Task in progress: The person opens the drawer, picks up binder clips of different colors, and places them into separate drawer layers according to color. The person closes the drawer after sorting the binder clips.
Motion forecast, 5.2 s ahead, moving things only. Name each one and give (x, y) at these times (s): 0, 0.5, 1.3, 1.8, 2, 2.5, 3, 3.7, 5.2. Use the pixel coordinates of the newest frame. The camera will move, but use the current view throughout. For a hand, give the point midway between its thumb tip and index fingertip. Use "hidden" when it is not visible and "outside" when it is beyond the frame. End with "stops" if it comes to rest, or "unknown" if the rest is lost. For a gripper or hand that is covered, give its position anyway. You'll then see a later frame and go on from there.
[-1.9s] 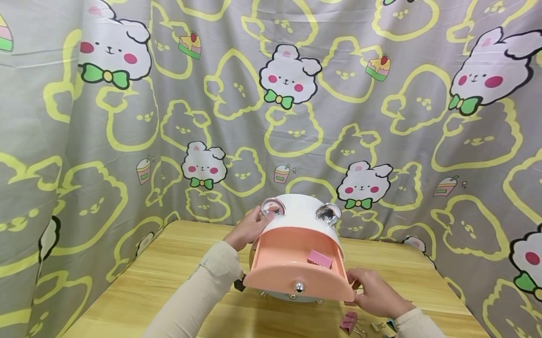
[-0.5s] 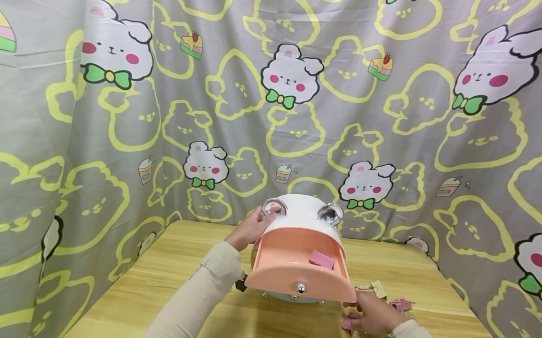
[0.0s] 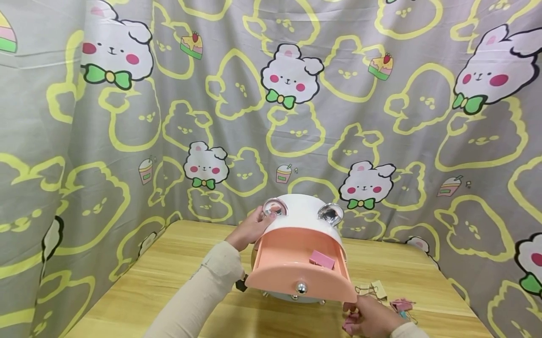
pink binder clip: (350, 323) (350, 323) (350, 323) (350, 322) (349, 320) (351, 317) (351, 313) (353, 308) (357, 298)
right hand: (346, 325) (346, 327) (344, 324) (345, 323) (345, 321) (346, 316) (346, 315) (348, 310) (350, 304)

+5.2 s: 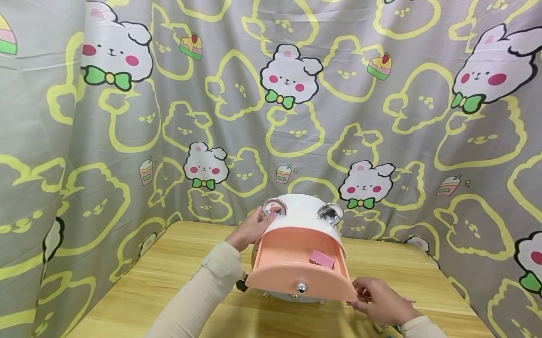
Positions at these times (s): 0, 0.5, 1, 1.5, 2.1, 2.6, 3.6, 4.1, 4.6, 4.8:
pink binder clip: (357, 298) (357, 295) (357, 292) (358, 288) (359, 284) (358, 282) (359, 275) (362, 270) (363, 265) (363, 262)
right hand: (350, 303) (350, 302) (349, 298) (352, 292) (354, 290) (354, 287) (358, 279) (361, 273) (361, 269) (361, 266)

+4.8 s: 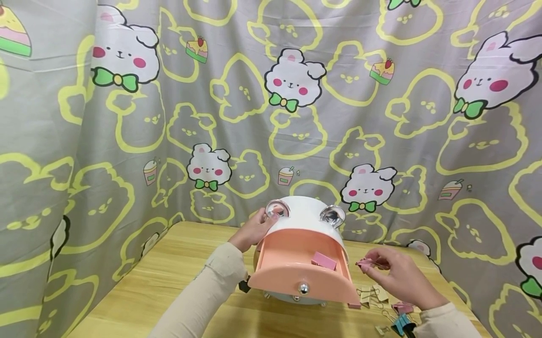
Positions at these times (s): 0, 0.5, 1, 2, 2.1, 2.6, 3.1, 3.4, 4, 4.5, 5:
pink binder clip: (365, 264) (366, 257) (362, 252) (348, 250) (346, 250) (340, 249) (334, 249) (329, 250) (323, 252) (319, 253) (316, 252)
right hand: (364, 268) (364, 261) (362, 257) (348, 254) (346, 254) (340, 252) (337, 254) (332, 255) (325, 256) (320, 258) (316, 258)

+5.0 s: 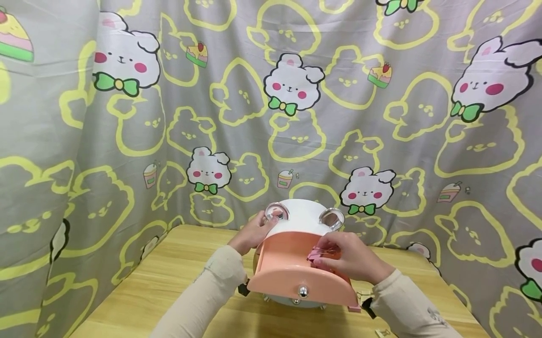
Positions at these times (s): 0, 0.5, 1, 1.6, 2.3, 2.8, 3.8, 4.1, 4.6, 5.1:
pink binder clip: (315, 254) (311, 255) (310, 260) (310, 263) (307, 264) (303, 263) stops
right hand: (315, 260) (312, 261) (314, 266) (314, 273) (310, 274) (306, 273) (315, 263) (321, 262) (334, 261) (346, 261)

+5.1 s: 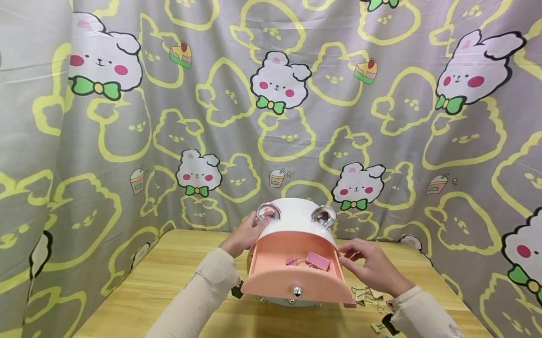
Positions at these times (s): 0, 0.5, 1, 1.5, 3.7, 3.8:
right hand: (339, 258) (346, 265) (347, 270) (345, 280) (346, 309) (347, 310)

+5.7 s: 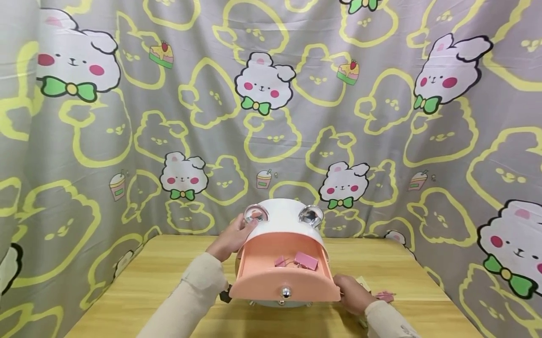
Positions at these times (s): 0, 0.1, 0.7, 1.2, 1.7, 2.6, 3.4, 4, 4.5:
pink binder clip: hidden hidden (340, 283) (341, 277) (343, 271) (343, 265) (343, 262) (342, 259) (341, 255)

